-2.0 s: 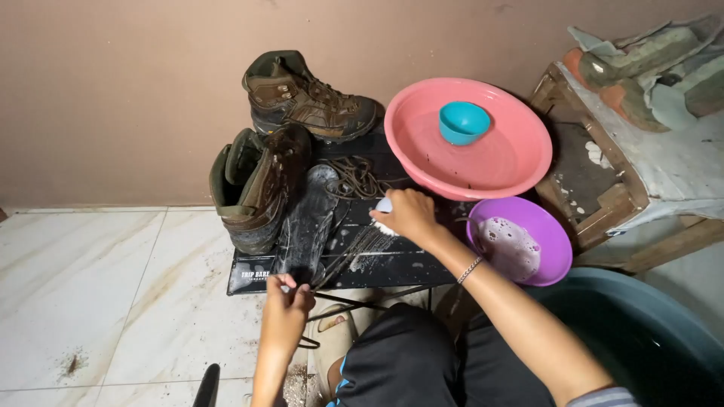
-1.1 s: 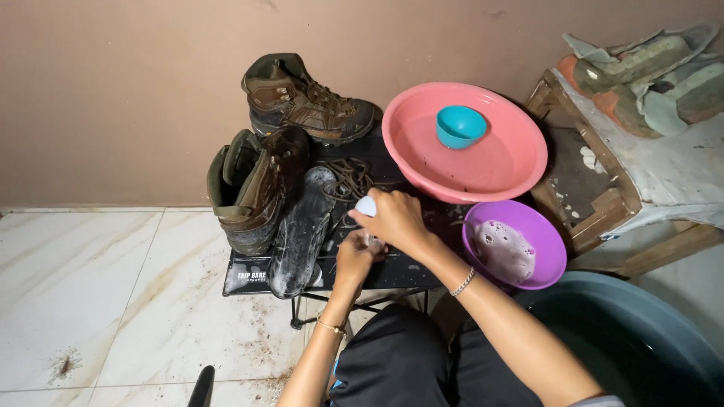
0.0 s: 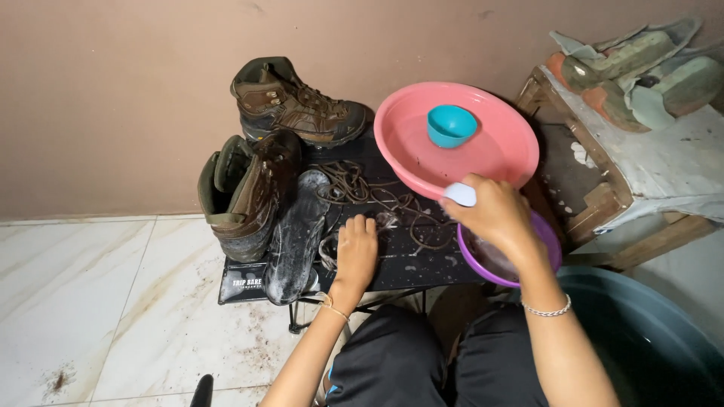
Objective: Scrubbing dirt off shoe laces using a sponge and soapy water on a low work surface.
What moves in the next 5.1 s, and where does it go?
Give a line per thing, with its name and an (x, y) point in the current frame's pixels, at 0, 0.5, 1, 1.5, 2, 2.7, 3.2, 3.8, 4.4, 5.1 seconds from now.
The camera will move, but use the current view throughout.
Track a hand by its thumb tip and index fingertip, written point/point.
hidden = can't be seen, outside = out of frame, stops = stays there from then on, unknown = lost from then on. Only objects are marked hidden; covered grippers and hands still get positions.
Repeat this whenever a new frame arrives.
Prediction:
white scrub brush: (462, 197) (371, 213) (373, 217) (374, 219) (375, 226) (489, 219) (387, 209) (380, 211) (389, 214) (407, 203)
brown shoelace: (396, 222) (357, 241) (354, 247) (355, 244) (350, 256) (393, 217) (366, 243) (362, 248) (344, 236) (360, 219)
left hand: (369, 232)/(370, 230) (358, 253)/(348, 255) (344, 265)/(344, 272) (333, 282)/(345, 273) (333, 273)/(341, 282) (383, 243)/(376, 237) (351, 242)/(349, 239) (341, 259)/(340, 253) (305, 243)/(297, 238) (318, 192)/(314, 189)
right hand: (442, 204)/(459, 196) (359, 219)/(378, 210) (365, 224)/(379, 212) (359, 228)/(381, 217) (359, 229)/(377, 220) (469, 223)/(488, 213) (381, 219)/(391, 205) (371, 222)/(383, 209) (381, 219)/(394, 206) (397, 210)/(417, 201)

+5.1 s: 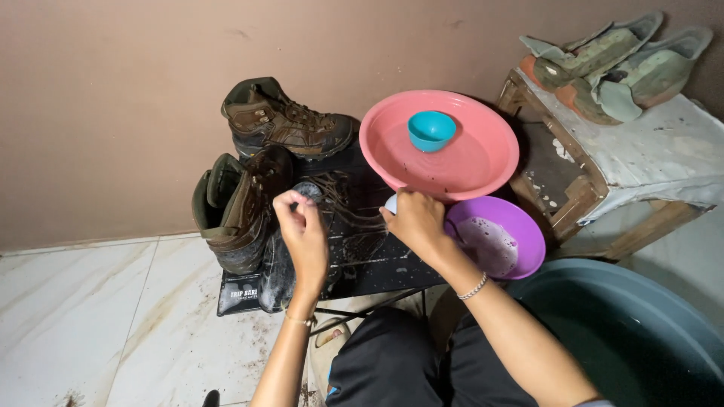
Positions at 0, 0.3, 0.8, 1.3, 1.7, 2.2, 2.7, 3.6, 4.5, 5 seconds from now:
white scrub brush: (393, 206) (463, 185) (455, 201) (384, 208) (371, 214) (368, 218) (372, 214) (379, 212) (461, 219) (361, 223)
brown shoelace: (345, 224) (371, 234) (368, 236) (310, 248) (307, 252) (308, 257) (303, 257) (302, 287) (353, 247) (338, 261)
left hand: (303, 201)/(299, 198) (330, 231)/(328, 226) (365, 241)/(359, 227) (343, 248)/(343, 243) (344, 246)/(343, 232) (350, 253)/(346, 250) (347, 257)/(343, 262) (342, 274)/(338, 281) (337, 230)/(347, 244) (327, 257)/(336, 273)
right hand: (383, 213)/(403, 204) (443, 180)/(467, 183) (439, 205)/(456, 199) (379, 217)/(393, 203) (363, 222)/(379, 211) (362, 222)/(377, 212) (368, 223)/(381, 210) (374, 221)/(385, 209) (444, 224)/(466, 214) (353, 232)/(368, 221)

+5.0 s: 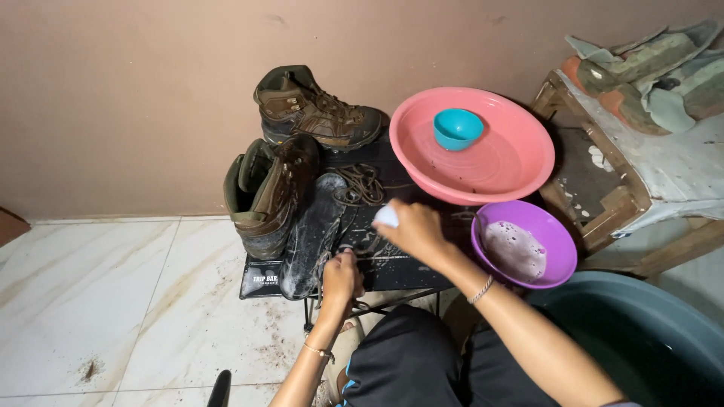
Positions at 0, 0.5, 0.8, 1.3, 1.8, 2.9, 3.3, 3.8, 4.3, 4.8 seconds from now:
white scrub brush: (387, 218) (388, 218) (377, 246) (403, 213) (485, 199) (389, 233) (413, 206) (375, 246) (411, 214) (374, 250)
brown shoelace: (360, 254) (358, 266) (352, 276) (352, 249) (333, 237) (335, 236) (338, 242) (336, 245) stops
left hand: (349, 250)/(357, 266) (341, 270)/(353, 283) (340, 269)/(352, 283) (322, 253)/(329, 280) (342, 217)/(339, 224) (369, 255)/(365, 255) (368, 262)/(361, 265) (364, 267)/(358, 265) stops
right hand: (378, 227)/(394, 217) (381, 225)/(394, 213) (368, 249)/(376, 240) (392, 212)/(411, 203) (468, 187)/(492, 192) (383, 239)/(394, 227) (409, 215)/(420, 204) (363, 253)/(374, 241) (404, 214)/(417, 201) (361, 255)/(373, 244)

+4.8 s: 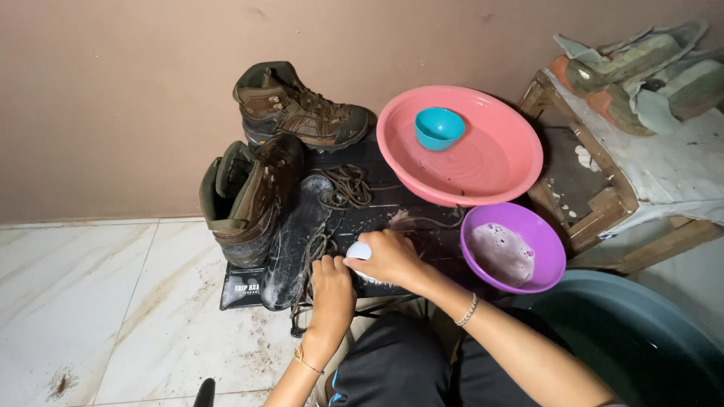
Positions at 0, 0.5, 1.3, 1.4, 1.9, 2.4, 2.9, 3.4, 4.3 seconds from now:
white scrub brush: (362, 258) (400, 218) (499, 246) (493, 237) (392, 217) (370, 249) (485, 221) (502, 246) (403, 211)
brown shoelace: (318, 249) (319, 247) (318, 258) (319, 257) (317, 259) (316, 254) (319, 255) (318, 264) (319, 256)
left hand: (347, 275)/(344, 272) (347, 274)/(343, 270) (381, 252)/(374, 242) (378, 241)/(374, 241) (353, 260)/(352, 266) (344, 264)/(336, 265) (347, 217)/(339, 216) (380, 264)/(364, 246) (355, 275)/(350, 271)
right hand: (348, 263)/(361, 251) (394, 221)/(407, 210) (479, 246)/(492, 233) (472, 238)/(488, 227) (385, 226)/(398, 210) (360, 257)/(373, 243) (463, 205)/(481, 207) (484, 236)/(500, 227) (396, 223)/(410, 210)

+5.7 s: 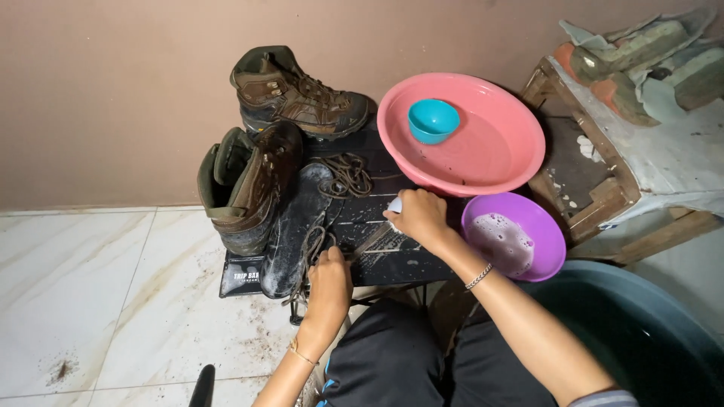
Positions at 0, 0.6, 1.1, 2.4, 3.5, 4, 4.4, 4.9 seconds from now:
white scrub brush: (396, 211) (380, 231) (399, 207) (418, 213) (364, 244) (398, 196) (393, 202) (361, 246)
left hand: (348, 265)/(340, 263) (346, 263)/(339, 261) (344, 267)/(337, 264) (343, 257)/(341, 247) (343, 244)/(344, 255) (348, 251)/(346, 262) (347, 254)/(344, 264) (342, 254)/(339, 264)
right hand: (388, 216)/(401, 206) (369, 232)/(381, 221) (391, 210)/(405, 198) (407, 222)/(425, 210) (351, 247)/(365, 235) (392, 205)/(406, 194) (386, 212)/(398, 200) (345, 251)/(360, 240)

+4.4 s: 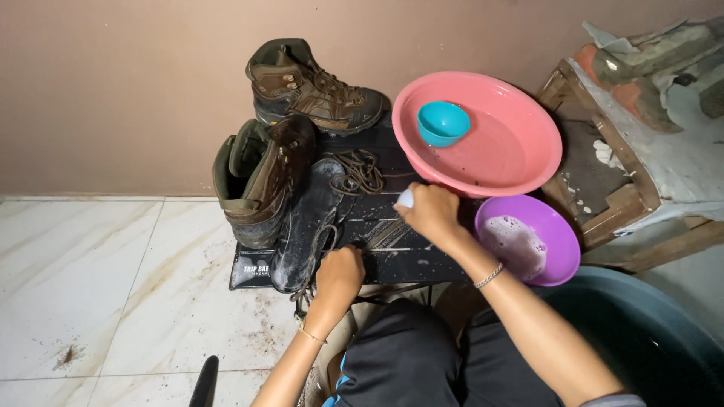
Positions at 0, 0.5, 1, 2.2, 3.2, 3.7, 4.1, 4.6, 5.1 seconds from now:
white scrub brush: (406, 201) (372, 244) (409, 209) (488, 203) (423, 225) (498, 204) (423, 246) (410, 253) (466, 220)
brown shoelace: (324, 244) (324, 244) (325, 246) (414, 198) (388, 219) (379, 197) (431, 161) (405, 178) (386, 217)
left hand: (357, 251)/(353, 262) (352, 252)/(349, 262) (351, 253)/(348, 265) (438, 111)/(436, 128) (408, 210)/(410, 204) (362, 212)/(369, 222) (461, 89)/(468, 114) (390, 119)/(388, 142) (345, 251)/(350, 258)
right hand: (399, 211)/(411, 199) (356, 249)/(371, 239) (402, 212)/(414, 201) (474, 195)/(496, 193) (406, 219)/(407, 194) (504, 146)/(506, 176) (390, 207)/(391, 180) (379, 224)/(374, 231) (433, 210)/(438, 174)

